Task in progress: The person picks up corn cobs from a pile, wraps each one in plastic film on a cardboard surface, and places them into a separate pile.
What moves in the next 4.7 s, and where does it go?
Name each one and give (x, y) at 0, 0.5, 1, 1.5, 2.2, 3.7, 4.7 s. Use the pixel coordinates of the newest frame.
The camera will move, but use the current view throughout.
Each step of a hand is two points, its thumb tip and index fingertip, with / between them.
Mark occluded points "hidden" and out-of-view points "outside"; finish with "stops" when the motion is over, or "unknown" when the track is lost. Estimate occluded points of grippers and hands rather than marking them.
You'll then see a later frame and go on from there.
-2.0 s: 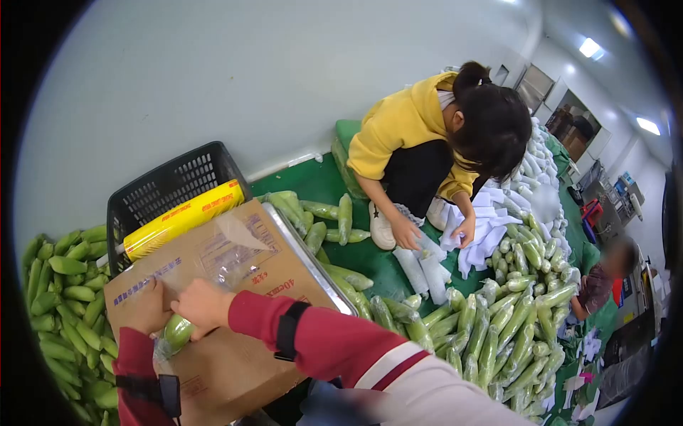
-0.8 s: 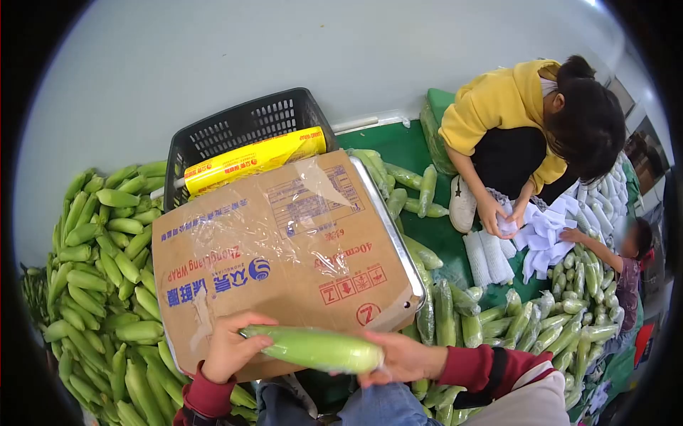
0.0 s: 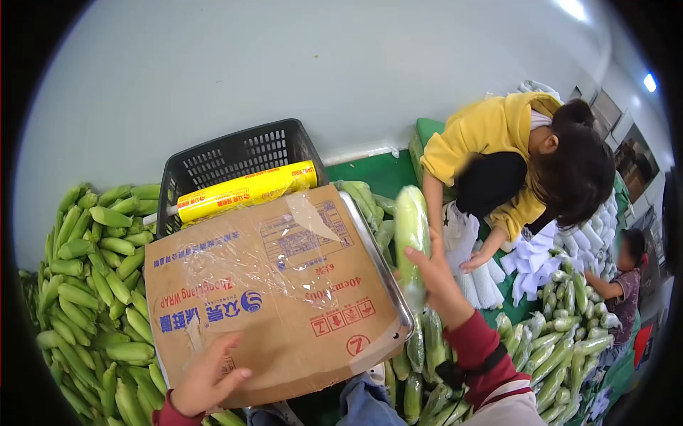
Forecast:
green corn cob: (412, 243) (401, 252) hidden hidden hidden hidden hidden
green corn cob: hidden hidden (117, 414) (114, 411) (207, 355) (307, 384) (398, 250)
left hand: (253, 378)/(240, 336) (207, 338)/(193, 305) (180, 301)/(177, 293) (146, 413)/(123, 406) (271, 364)/(279, 342) (242, 324)/(226, 288) (289, 394)/(309, 359)
right hand: (400, 256)/(410, 237) (398, 262)/(404, 248) (324, 297)/(312, 291) (369, 349)/(360, 345) (305, 348)/(307, 326) (347, 385)/(341, 376) (371, 287)/(324, 277)

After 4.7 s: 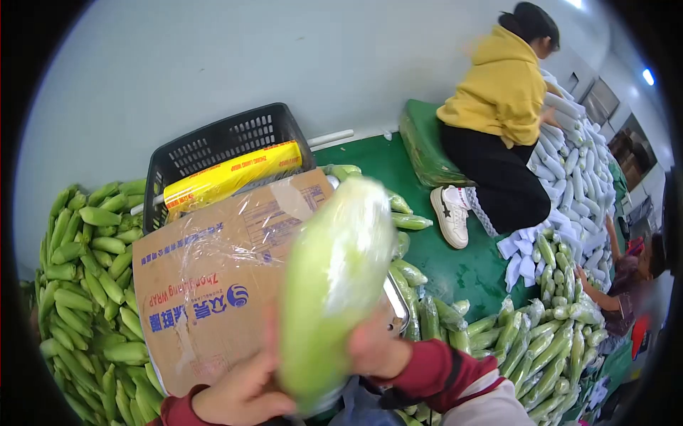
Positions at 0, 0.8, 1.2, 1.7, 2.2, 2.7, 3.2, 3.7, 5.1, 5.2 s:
green corn cob: hidden hidden hidden (140, 421) (220, 362) (242, 330) (261, 361) (226, 296) (264, 353) (301, 349)
left hand: (271, 401)/(294, 360) (175, 275)/(175, 270) (200, 407)/(198, 394) outside (221, 390)/(196, 356) (224, 382)/(212, 364) (239, 377)/(227, 346) (200, 283)/(190, 246) (226, 392)/(189, 339) (268, 420)/(246, 357)
right hand: (353, 286)/(302, 274) (307, 253)/(302, 244) (361, 352)/(346, 346) (346, 359)/(336, 360) (353, 366)/(341, 360) (264, 327)/(263, 302) (257, 338)/(282, 333) (235, 327)/(226, 293) (311, 320)/(289, 307) (339, 304)/(310, 266)

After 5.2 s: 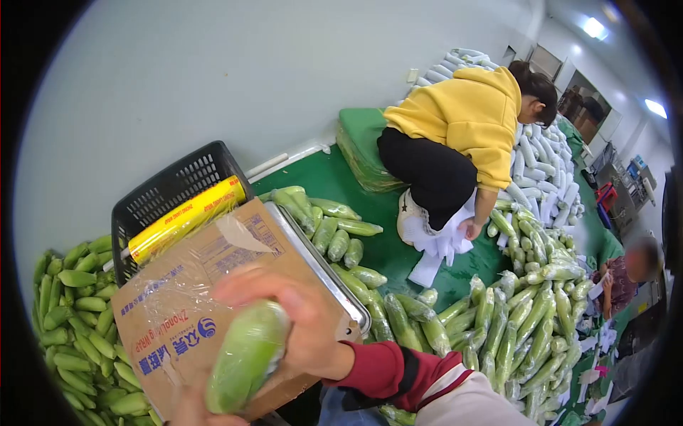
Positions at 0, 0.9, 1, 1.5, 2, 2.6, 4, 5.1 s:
green corn cob: hidden hidden hidden hidden hidden outside (210, 356) (188, 374)
left hand: (242, 425)/(217, 376) (180, 371)/(155, 345) (163, 351)/(145, 330) (157, 403)/(155, 400) (164, 413)/(157, 411) outside (204, 343)/(168, 312) (111, 341)/(135, 333)
right hand: (251, 312)/(226, 286) (317, 204)/(323, 194) (270, 236)/(261, 221) (273, 324)/(255, 308) (315, 283)/(309, 278) (333, 360)/(314, 356) (224, 364)/(219, 344) (225, 382)/(216, 390)

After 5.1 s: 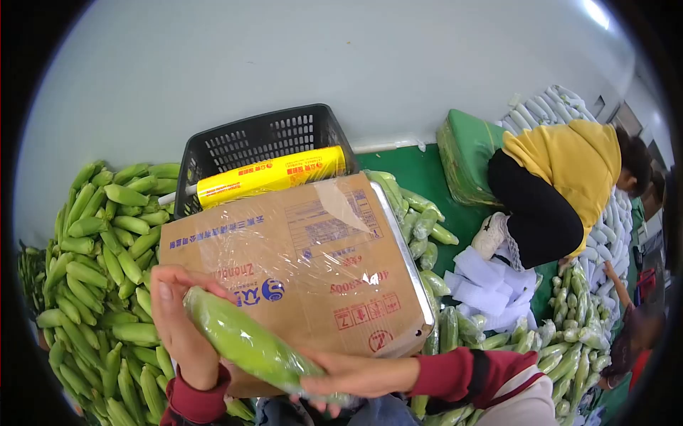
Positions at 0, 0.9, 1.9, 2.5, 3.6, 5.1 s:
green corn cob: (259, 346) (417, 230) hidden hidden hidden hidden
green corn cob: hidden hidden (148, 395) (267, 343) (264, 318) (279, 338)
left hand: (170, 289)/(207, 284) (318, 334)/(317, 287) (171, 390)/(155, 380) (273, 365)/(270, 334) (241, 318)/(238, 309) (202, 306)/(207, 276)
right hand: (299, 362)/(274, 365) (418, 209)/(427, 200) (384, 348)/(381, 343) (377, 354)/(379, 346) (278, 315)/(288, 299) (340, 308)/(301, 341)

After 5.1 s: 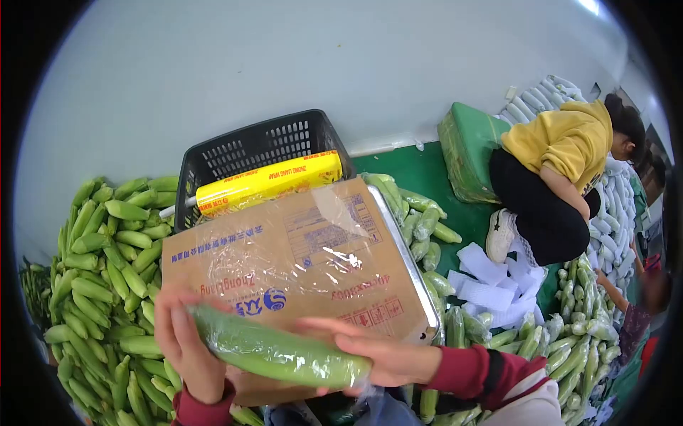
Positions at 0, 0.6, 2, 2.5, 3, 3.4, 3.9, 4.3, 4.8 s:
green corn cob: (280, 348) (369, 262) hidden hidden hidden hidden hidden hidden hidden
green corn cob: hidden hidden (172, 378) (160, 379) (297, 346) (264, 336) (289, 357) (256, 310) (352, 375)
left hand: (200, 321)/(204, 291) (348, 349)/(336, 298) (197, 403)/(172, 395) (151, 387)/(164, 379) (288, 369)/(286, 335) (255, 383)/(249, 372) (293, 367)/(266, 329) (256, 282)/(248, 240) (248, 303)/(253, 272)
right hand: (337, 317)/(301, 351) (364, 281)/(374, 247) (374, 353)/(371, 347) (382, 365)/(374, 349) (377, 371)/(370, 348) (297, 325)/(301, 310) (297, 336)/(301, 322) (277, 320)/(272, 292) (362, 383)/(355, 370)

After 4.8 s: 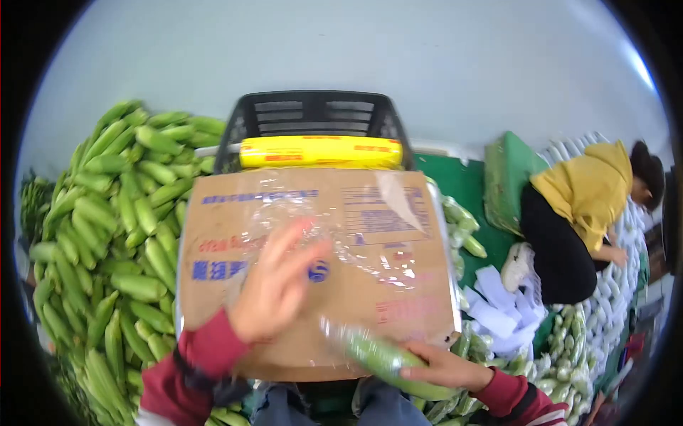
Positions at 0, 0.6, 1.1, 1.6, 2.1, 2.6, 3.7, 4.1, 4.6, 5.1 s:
green corn cob: (395, 364) (402, 300) (473, 249) hidden hidden hidden hidden hidden hidden hidden
green corn cob: hidden hidden hidden hidden (153, 359) (140, 339) (327, 324) (306, 276) (388, 384) (351, 308)
left hand: (305, 267)/(323, 234) (332, 310)/(321, 277) (368, 337)/(367, 282) (250, 256)/(248, 240) (191, 366)/(176, 353) (135, 338)/(118, 326) (296, 338)/(289, 320) (304, 244)/(297, 203) (309, 256)/(302, 218) (283, 248)/(277, 244)
right hand: (400, 374)/(386, 360) (465, 271)/(441, 265) (482, 231)/(490, 224) (404, 281)/(398, 262) (425, 346)/(426, 345) (419, 347)/(421, 344) (340, 303)/(355, 299) (325, 295)/(326, 260) (404, 398)/(397, 380) (370, 323)/(345, 313)

